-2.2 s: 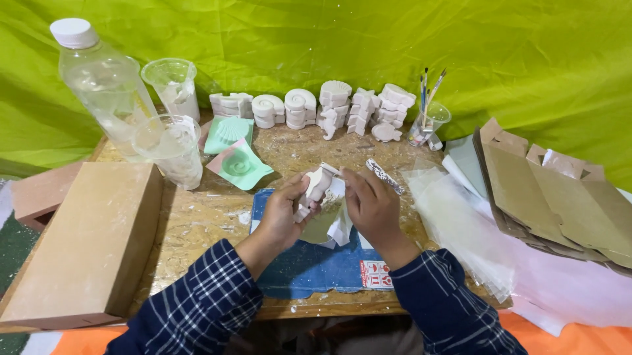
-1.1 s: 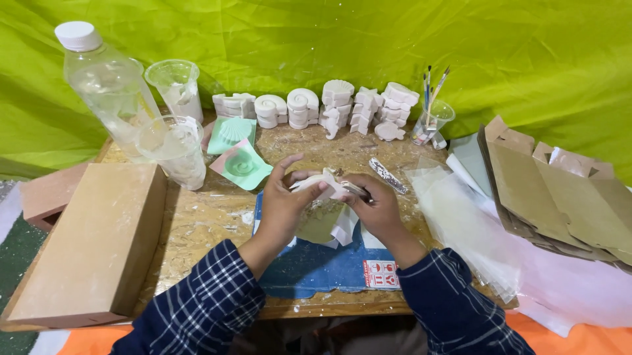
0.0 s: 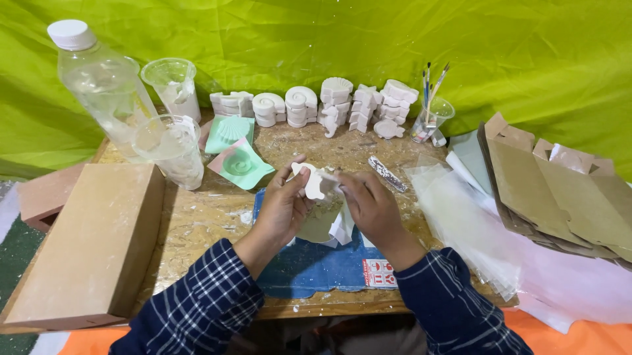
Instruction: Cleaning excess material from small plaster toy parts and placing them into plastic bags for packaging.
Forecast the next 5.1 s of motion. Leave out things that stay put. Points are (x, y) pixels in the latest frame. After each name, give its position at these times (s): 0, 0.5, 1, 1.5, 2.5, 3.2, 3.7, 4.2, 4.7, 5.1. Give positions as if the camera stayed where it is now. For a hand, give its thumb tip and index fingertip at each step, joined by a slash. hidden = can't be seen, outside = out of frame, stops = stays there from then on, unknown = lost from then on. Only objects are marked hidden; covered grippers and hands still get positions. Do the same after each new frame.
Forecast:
thin wooden scraping stick: (333, 178) (326, 189) (324, 193) (333, 174) (332, 175) (313, 197) (332, 178) (339, 181) (337, 176) (334, 170)
left hand: (305, 171)/(304, 159) (302, 170)/(299, 151) (302, 170)/(295, 149) (309, 170)/(312, 160) (309, 174)/(321, 166) (304, 173)/(311, 157) (309, 176)/(315, 157) (320, 184)/(318, 154) (327, 195)/(316, 157) (320, 185)/(300, 150)
right hand: (342, 187)/(336, 175) (340, 194)/(331, 186) (338, 197)/(329, 190) (345, 182)/(340, 173) (346, 184)/(340, 176) (330, 203)/(318, 197) (345, 187)/(339, 177) (348, 187)/(343, 179) (348, 186)/(343, 177) (345, 183)/(343, 172)

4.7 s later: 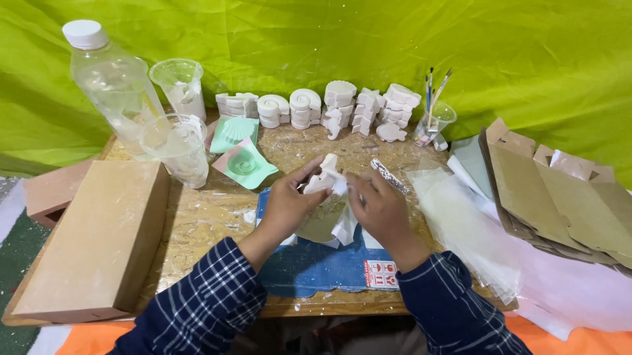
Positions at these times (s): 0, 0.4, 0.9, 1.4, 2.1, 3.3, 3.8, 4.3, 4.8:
thin wooden scraping stick: (340, 177) (337, 171) (333, 176) (328, 183) hidden (350, 202) (356, 205) hidden hidden
left hand: (330, 195)/(320, 158) (323, 185)/(304, 150) (326, 196)/(326, 161) (324, 191)/(321, 156) (324, 192)/(320, 159) (317, 182)/(310, 162) (326, 188)/(316, 164) (322, 181)/(314, 160) (324, 185)/(316, 158)
right hand: (350, 187)/(346, 178) (348, 184)/(346, 173) (344, 193)/(338, 159) (351, 193)/(339, 168) (321, 209)/(329, 177) (339, 194)/(330, 182) (345, 197)/(335, 194) (337, 202)/(325, 170) (354, 194)/(337, 173)

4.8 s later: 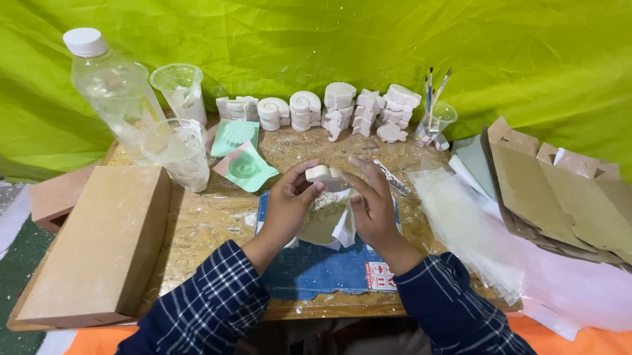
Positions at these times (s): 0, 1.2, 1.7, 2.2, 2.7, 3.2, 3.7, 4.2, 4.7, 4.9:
white plaster dolphin figure: (324, 177) (330, 183) (330, 184) (335, 190) (341, 191) (336, 189) (332, 183) (336, 184) stops
left hand: (324, 187)/(315, 160) (328, 197)/(318, 160) (332, 196)/(321, 158) (335, 204)/(317, 159) (347, 211)/(338, 179) (337, 201)/(331, 179) (332, 195)/(326, 174) (332, 197)/(329, 177) stops
right hand: (354, 195)/(337, 175) (345, 215)/(327, 187) (358, 210)/(334, 200) (335, 199)/(337, 175) (352, 191)/(354, 176) (357, 199)/(344, 169) (358, 202)/(343, 171) (363, 203)/(351, 180) (361, 202)/(349, 169) (357, 200)/(346, 166)

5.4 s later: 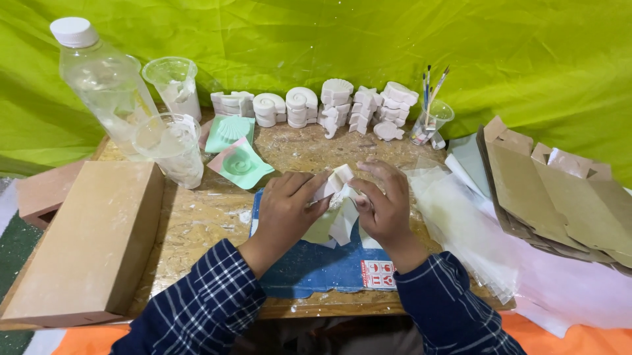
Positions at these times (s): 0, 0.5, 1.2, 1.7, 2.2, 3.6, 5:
left hand: (328, 195)/(327, 173) (331, 199)/(330, 177) (330, 198)/(328, 176) (332, 199)/(328, 181) (333, 202)/(333, 181) (329, 195)/(324, 173) (304, 186)/(318, 168)
right hand: (356, 201)/(348, 180) (351, 199)/(343, 164) (355, 203)/(349, 170) (348, 205)/(345, 176) (349, 205)/(348, 174) (339, 217)/(332, 172) (331, 230)/(313, 203)

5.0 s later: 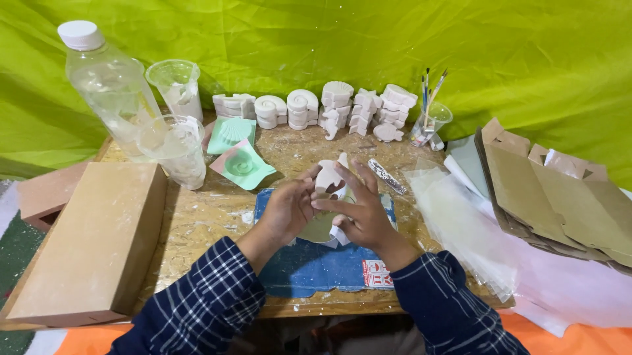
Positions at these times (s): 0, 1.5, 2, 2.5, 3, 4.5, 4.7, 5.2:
white plaster dolphin figure: (330, 177) (303, 161) (303, 161) (320, 167) (346, 162) (379, 145) (363, 164) (357, 172)
clear plastic bag: (458, 225) (444, 212) (424, 215) (317, 236) (350, 233) (328, 226) (326, 227) (323, 231)
left hand: (306, 187)/(319, 170) (309, 177)/(318, 162) (321, 192)/(338, 180) (304, 177)/(308, 162) (321, 188)/(293, 131) (333, 197)/(332, 184) stops
right hand: (334, 230)/(315, 203) (444, 202)/(442, 201) (454, 194)/(458, 171) (347, 153)/(334, 172) (360, 160)/(354, 172) (374, 194)/(354, 166) (359, 211)/(337, 184) (351, 218)/(335, 185)

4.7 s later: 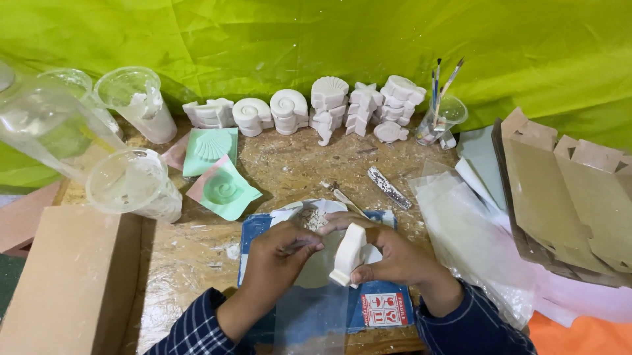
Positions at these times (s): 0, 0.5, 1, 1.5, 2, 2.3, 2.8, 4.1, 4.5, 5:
white plaster dolphin figure: (348, 254) (341, 258) (339, 262) (346, 270) (343, 273) (347, 280) (358, 265) (351, 234) (345, 241) (346, 247)
clear plastic bag: (312, 294) (309, 295) (308, 297) (311, 299) (306, 301) (300, 300) (322, 300) (328, 307) (318, 298) (307, 293)
left hand: (321, 245)/(320, 244) (319, 247)/(319, 235) (321, 247)/(322, 245) (324, 246)/(323, 246) (320, 244)/(318, 241) (324, 252)/(322, 246) (308, 237)/(310, 235) (326, 255)/(324, 248) (327, 256)/(324, 249) (317, 235)/(315, 220)
right hand: (349, 281)/(324, 234) (341, 282)/(322, 233) (337, 283)/(329, 262) (343, 290)/(335, 271) (346, 294)/(332, 269) (352, 301)/(336, 276) (360, 281)/(348, 259) (347, 234)/(357, 198) (339, 244)/(340, 210) (343, 241)/(347, 206)

